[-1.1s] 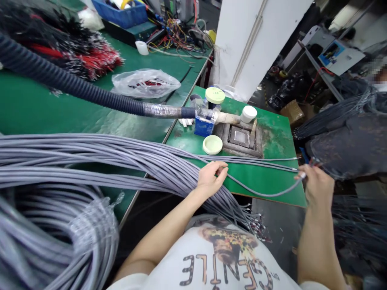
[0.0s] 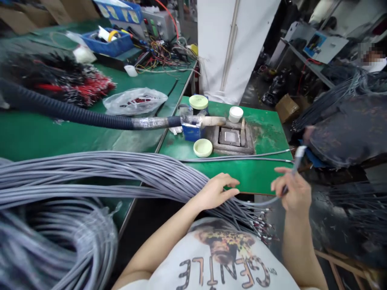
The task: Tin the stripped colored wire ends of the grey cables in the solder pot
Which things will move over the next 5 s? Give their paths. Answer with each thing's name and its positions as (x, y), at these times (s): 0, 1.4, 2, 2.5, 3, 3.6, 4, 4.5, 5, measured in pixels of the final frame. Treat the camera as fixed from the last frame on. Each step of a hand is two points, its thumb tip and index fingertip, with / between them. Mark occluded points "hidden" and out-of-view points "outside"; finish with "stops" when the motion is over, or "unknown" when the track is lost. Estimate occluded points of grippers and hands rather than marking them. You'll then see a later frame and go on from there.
grey cable with stripped colored wire ends: (273, 200) (233, 167) (239, 191) (240, 182) (248, 180) (254, 179) (245, 177) (240, 179) (253, 175)
left hand: (239, 191)/(240, 187) (227, 170)/(226, 172) (216, 167)/(217, 166) (217, 169)/(218, 169) stops
right hand: (287, 174)/(277, 169) (232, 172)/(228, 169) (211, 149)/(215, 155) (207, 142)/(210, 146) (226, 132)/(230, 136) (238, 133)/(239, 136) (219, 134)/(224, 138) (207, 141)/(209, 144) (234, 130)/(235, 134)

